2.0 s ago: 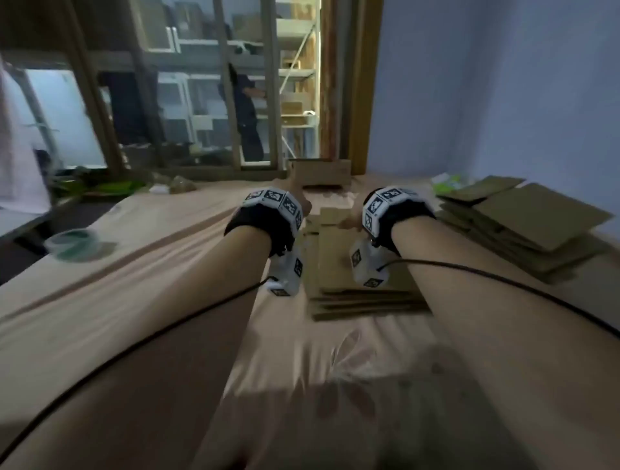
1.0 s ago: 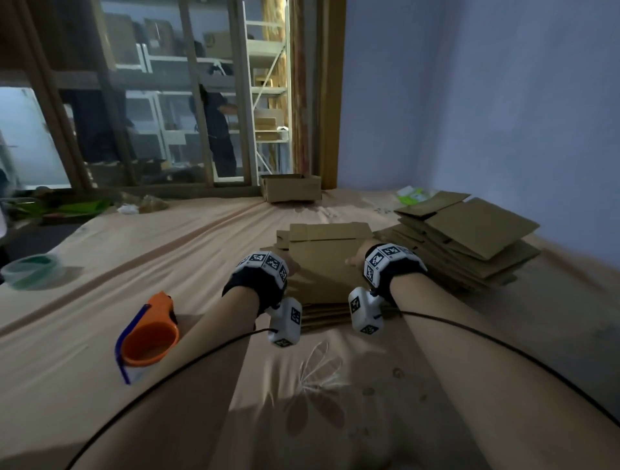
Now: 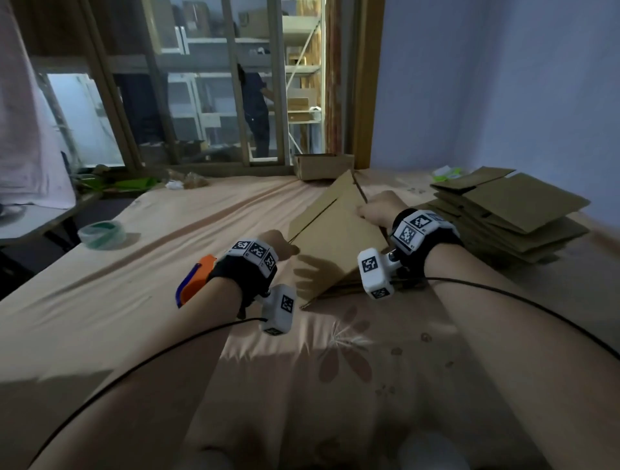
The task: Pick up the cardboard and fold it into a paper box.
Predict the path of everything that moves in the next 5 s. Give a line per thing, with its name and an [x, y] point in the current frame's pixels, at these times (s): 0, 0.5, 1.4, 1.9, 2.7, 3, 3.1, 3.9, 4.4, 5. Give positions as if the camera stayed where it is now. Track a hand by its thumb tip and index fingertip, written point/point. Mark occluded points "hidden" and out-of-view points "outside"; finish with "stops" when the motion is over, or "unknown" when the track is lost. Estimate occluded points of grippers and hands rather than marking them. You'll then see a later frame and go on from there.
brown cardboard box: [334, 237] [293, 236] [272, 244] [273, 245] [277, 243] [282, 243] [280, 244] [280, 249] [278, 260] [273, 262]
left hand: [300, 250]/[284, 258] [272, 170]/[258, 169] [248, 188]/[241, 177] [243, 194]/[230, 184] [242, 199]/[228, 195] [255, 195]/[241, 207] [251, 195]/[234, 212] [244, 195]/[243, 205] [241, 191]/[240, 210] [250, 211]/[258, 213]
right hand: [352, 208]/[367, 210] [289, 194]/[298, 217] [267, 229]/[282, 237] [305, 214]/[310, 216] [314, 191]/[318, 194] [320, 189]/[327, 195] [310, 186]/[323, 196] [314, 222]/[306, 218] [283, 202]/[290, 209] [264, 216]/[272, 204]

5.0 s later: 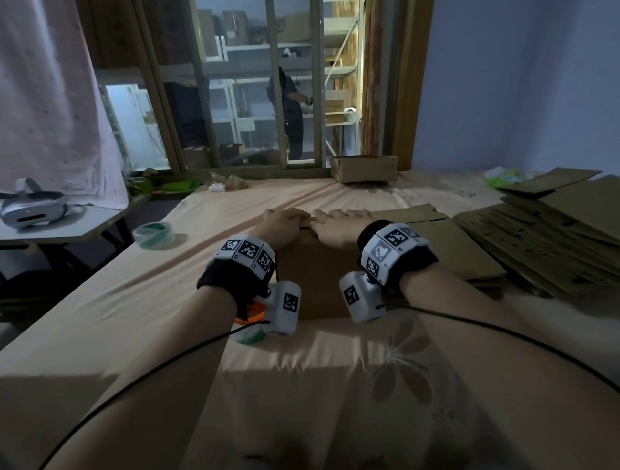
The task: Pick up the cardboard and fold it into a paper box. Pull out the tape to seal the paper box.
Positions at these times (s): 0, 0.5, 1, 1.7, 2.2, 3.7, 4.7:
orange tape dispenser with tape roll: [251, 320] [251, 320] [261, 304] [229, 260] [237, 331] [362, 436] [353, 435]
left hand: [301, 216]/[308, 217] [272, 221]/[278, 225] [262, 298]/[245, 291] [225, 258]/[229, 255] [250, 280]/[271, 257] [319, 359]/[337, 336] [312, 354]/[333, 339]
right hand: [316, 220]/[321, 208] [310, 220]/[323, 210] [310, 221]/[324, 210] [312, 218]/[322, 214] [320, 197]/[322, 193] [351, 305]/[352, 306] [366, 295]/[369, 294]

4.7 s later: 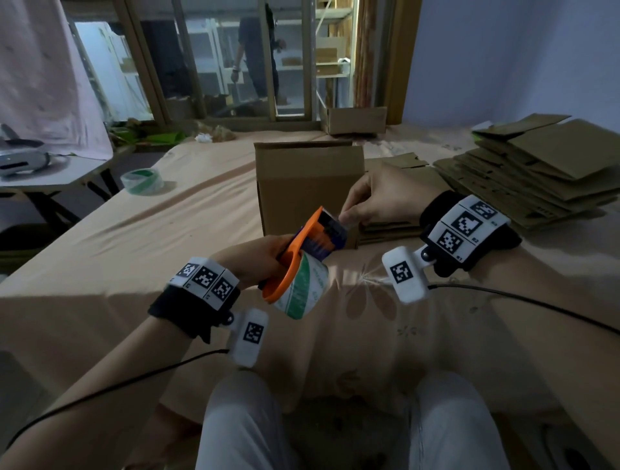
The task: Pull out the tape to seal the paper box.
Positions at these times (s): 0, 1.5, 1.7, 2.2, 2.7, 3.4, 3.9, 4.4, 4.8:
orange tape dispenser with tape roll: [302, 264] [276, 282] [272, 279] [263, 259] [241, 123] [318, 58] [326, 61] [323, 74] [327, 77]
left hand: [292, 272]/[310, 260] [260, 280]/[284, 270] [256, 276]/[278, 265] [257, 259]/[270, 246] [227, 127]/[234, 96] [311, 45]/[324, 27] [321, 48]/[334, 30] [317, 64]/[327, 47] [321, 67]/[331, 48]
right hand: [339, 219]/[342, 218] [445, 178]/[422, 184] [438, 195]/[419, 195] [415, 198]/[409, 194] [415, 159]/[409, 162] [380, 189]/[383, 198] [366, 198]/[370, 206] [355, 203]/[359, 208] [364, 141]/[342, 151]

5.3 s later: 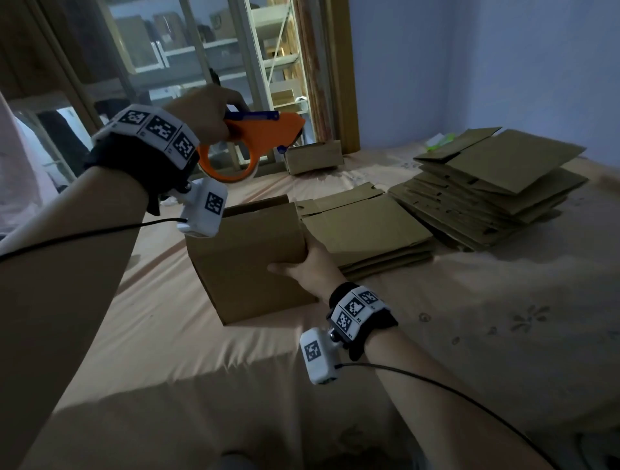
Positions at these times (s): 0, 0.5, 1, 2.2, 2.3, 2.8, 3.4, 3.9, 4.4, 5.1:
brown cardboard box: [253, 261] [253, 260] [254, 259] [241, 264] [240, 265] [241, 266] [242, 271] [245, 272] [239, 272] [238, 273]
orange tape dispenser with tape roll: [251, 141] [250, 141] [256, 142] [257, 148] [263, 149] [265, 149] [207, 174] [191, 218] [199, 220] [204, 220]
left hand: [239, 136]/[247, 116] [239, 135]/[246, 115] [246, 127]/[258, 112] [246, 138]/[253, 118] [251, 138]/[258, 119] [252, 137]/[261, 118] [197, 164]/[205, 146] [170, 204]/[192, 192] [165, 206]/[194, 190] [174, 208]/[197, 191]
right hand: [265, 264]/[286, 230] [276, 265]/[292, 258] [280, 266]/[299, 263] [246, 258]/[247, 227] [246, 256]/[248, 228] [240, 268]/[249, 196] [241, 274]/[263, 230] [242, 270]/[256, 222] [243, 267]/[254, 219] [235, 273]/[253, 231]

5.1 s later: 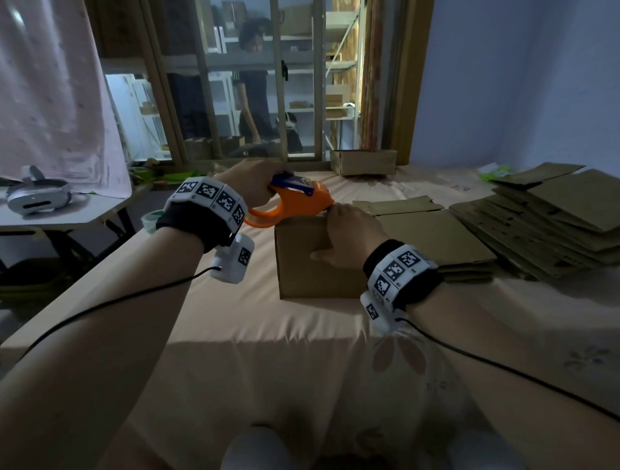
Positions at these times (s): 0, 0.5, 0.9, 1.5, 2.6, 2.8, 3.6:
orange tape dispenser with tape roll: [292, 199] [292, 200] [291, 200] [258, 195] [243, 224] [240, 225] [234, 230]
left hand: [270, 181]/[292, 171] [272, 180]/[289, 173] [267, 175]/[285, 171] [229, 182]/[249, 171] [228, 225]/[242, 210] [225, 224]/[241, 208] [215, 234]/[231, 221]
right hand: [312, 253]/[331, 218] [305, 253]/[325, 216] [306, 253]/[327, 215] [306, 254]/[328, 206] [279, 254]/[292, 210] [281, 256]/[291, 209] [284, 254]/[289, 199]

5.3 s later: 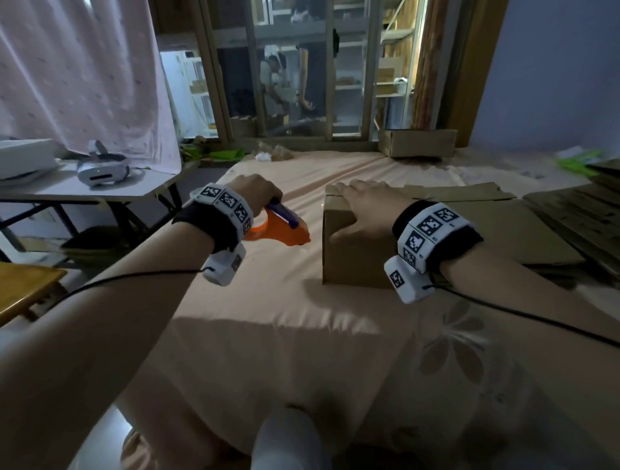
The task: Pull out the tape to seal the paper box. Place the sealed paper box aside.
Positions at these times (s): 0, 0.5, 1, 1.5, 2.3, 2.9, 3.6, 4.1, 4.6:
brown cardboard box: [366, 237] [366, 238] [365, 238] [363, 239] [375, 237] [366, 184] [310, 158] [317, 182] [310, 184]
orange tape dispenser with tape roll: [279, 227] [282, 234] [277, 261] stops
left hand: [256, 201]/[273, 206] [275, 243]/[257, 243] [283, 163]/[282, 176] [324, 177]/[348, 198] [344, 191]/[356, 208] [318, 143]/[315, 171] [320, 163]/[268, 164] [316, 196]/[291, 173] [296, 204]/[288, 184]
right hand: [330, 237]/[338, 180] [329, 239]/[339, 180] [323, 228]/[340, 180] [339, 240]/[342, 176] [417, 190]/[413, 199] [399, 154]/[411, 151] [361, 169]/[356, 166] [328, 189]/[336, 182] [318, 206]/[331, 180]

